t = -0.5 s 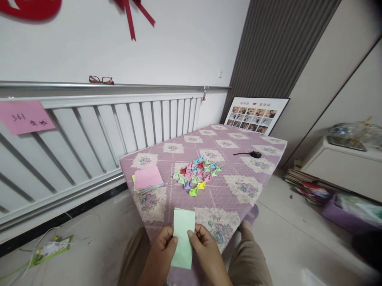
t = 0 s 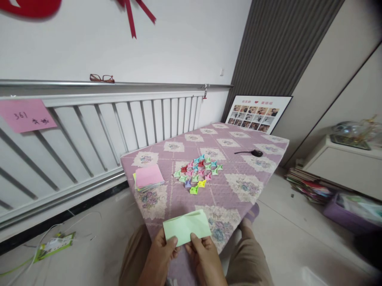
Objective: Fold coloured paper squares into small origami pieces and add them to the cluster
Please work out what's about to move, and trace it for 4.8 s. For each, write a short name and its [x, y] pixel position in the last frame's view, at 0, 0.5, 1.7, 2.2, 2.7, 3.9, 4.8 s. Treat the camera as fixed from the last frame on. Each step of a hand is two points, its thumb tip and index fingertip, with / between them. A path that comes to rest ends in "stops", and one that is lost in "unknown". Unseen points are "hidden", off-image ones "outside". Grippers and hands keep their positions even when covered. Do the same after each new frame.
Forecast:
light green paper square: [187, 227] [181, 239] hidden [180, 238] [182, 240] [184, 234] [185, 234]
left hand: [178, 237]/[177, 227] [169, 245]/[164, 220] unknown
right hand: [192, 231]/[190, 228] [187, 257]/[182, 245] unknown

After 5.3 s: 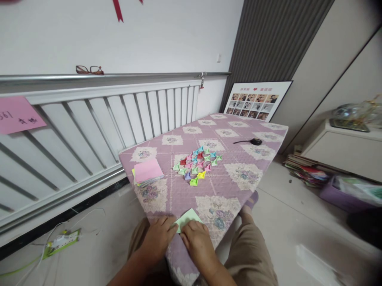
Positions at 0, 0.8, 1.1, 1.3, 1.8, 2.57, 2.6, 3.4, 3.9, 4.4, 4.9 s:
light green paper square: [187, 221] [178, 241] [180, 236] [186, 232] [188, 229] [190, 227] [190, 227] [189, 227] [191, 225] [190, 227] [188, 233]
left hand: [173, 231]/[178, 226] [178, 206]/[176, 212] [186, 202]/[188, 200] [180, 215]/[183, 213] [184, 246]/[190, 241] [175, 232]/[178, 230] [174, 230]/[177, 230] [175, 224]/[173, 228] [183, 237]/[189, 233] [186, 250]/[194, 236] [179, 250]/[190, 241]
right hand: [183, 232]/[183, 234] [186, 230]/[186, 236] [192, 232]/[192, 234] [196, 228]/[196, 231] [199, 232]/[194, 232] [193, 238]/[194, 241] [193, 237]/[194, 241] [193, 231]/[196, 238] [193, 230]/[195, 234] [200, 234]/[199, 237] [194, 233]/[192, 222]

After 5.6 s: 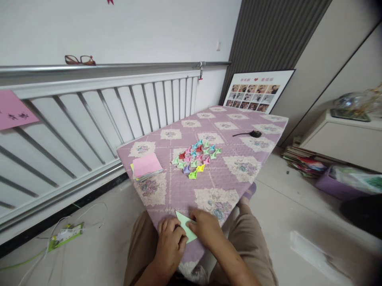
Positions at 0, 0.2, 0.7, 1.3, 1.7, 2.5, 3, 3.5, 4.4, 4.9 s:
light green paper square: [187, 227] [186, 228] [185, 229] [186, 230] [188, 233] [186, 228] [189, 234] [190, 238] [191, 245] [190, 244]
left hand: [182, 236]/[185, 236] [179, 235]/[179, 218] [179, 236]/[173, 210] [179, 237]/[177, 213] [180, 237]/[182, 221] [181, 236]/[177, 210] [185, 235]/[187, 238] [185, 242]/[188, 243] [186, 244]/[188, 246] [185, 246]/[187, 248]
right hand: [191, 223]/[192, 222] [192, 224]/[191, 221] [193, 227]/[192, 225] [194, 231]/[190, 225] [194, 238]/[188, 219] [194, 230]/[190, 227] [194, 225]/[193, 220] [193, 233]/[196, 236] [194, 242]/[192, 238] [192, 237]/[191, 237]

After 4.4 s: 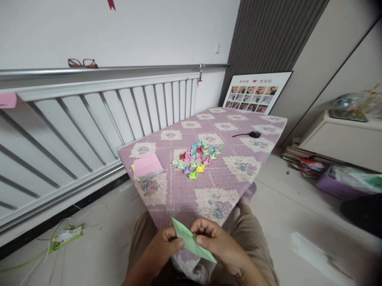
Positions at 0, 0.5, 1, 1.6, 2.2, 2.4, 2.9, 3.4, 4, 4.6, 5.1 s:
light green paper square: [192, 242] [191, 241] [191, 243] [191, 246] [192, 247] [190, 245] [187, 236] [186, 233] [190, 233] [190, 229] [189, 228]
left hand: [187, 241]/[189, 244] [186, 244]/[188, 246] [186, 245]/[189, 247] [187, 247]/[191, 246] [187, 248]/[192, 248] [185, 245]/[190, 246] [184, 245]/[189, 244] [175, 233]/[178, 216] [188, 239]/[184, 242] [184, 229]/[180, 232] [186, 247]/[191, 243]
right hand: [195, 238]/[193, 236] [193, 234]/[192, 235] [192, 234]/[192, 237] [192, 236]/[192, 239] [190, 232]/[191, 239] [188, 232]/[189, 236] [189, 238]/[189, 246] [190, 236]/[186, 239] [197, 230]/[193, 232] [197, 221]/[194, 223] [197, 223]/[194, 224]

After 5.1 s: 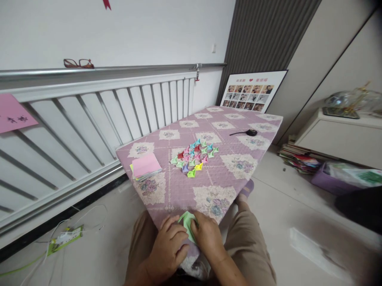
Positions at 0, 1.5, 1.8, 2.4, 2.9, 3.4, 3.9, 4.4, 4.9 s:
light green paper square: [187, 225] [185, 230] [185, 230] [184, 227] [180, 230] [179, 228] [181, 228] stops
left hand: [184, 244]/[190, 239] [176, 223]/[183, 222] [178, 228]/[183, 221] [187, 273]/[187, 235] [187, 276]/[184, 235] [178, 261]/[183, 240] [176, 253]/[183, 239] [169, 242]/[176, 233] [176, 240]/[181, 233]
right hand: [196, 220]/[193, 221] [194, 225]/[188, 223] [192, 234]/[186, 223] [192, 245]/[186, 222] [184, 256]/[177, 222] [178, 247]/[176, 216] [184, 253]/[180, 220] [184, 252]/[180, 237] [191, 241]/[184, 231]

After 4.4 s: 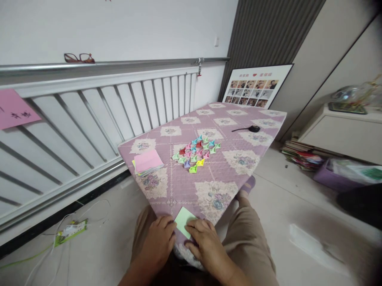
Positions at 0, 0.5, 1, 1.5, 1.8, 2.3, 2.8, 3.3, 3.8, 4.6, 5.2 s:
left hand: [171, 234]/[179, 226] [179, 232]/[184, 226] [180, 228]/[184, 230] [179, 225]/[182, 227] [176, 222]/[178, 227] [175, 218]/[174, 223] [175, 217]/[172, 222] [175, 217]/[176, 215] [179, 222]/[183, 220] [178, 228]/[181, 222] [177, 219]/[180, 220]
right hand: [187, 243]/[183, 229] [193, 234]/[186, 224] [190, 228]/[187, 226] [192, 223]/[190, 226] [191, 220]/[193, 222] [190, 215]/[194, 220] [190, 213]/[194, 218] [191, 213]/[193, 215] [190, 216]/[188, 217] [193, 233]/[184, 220] [189, 224]/[185, 217]

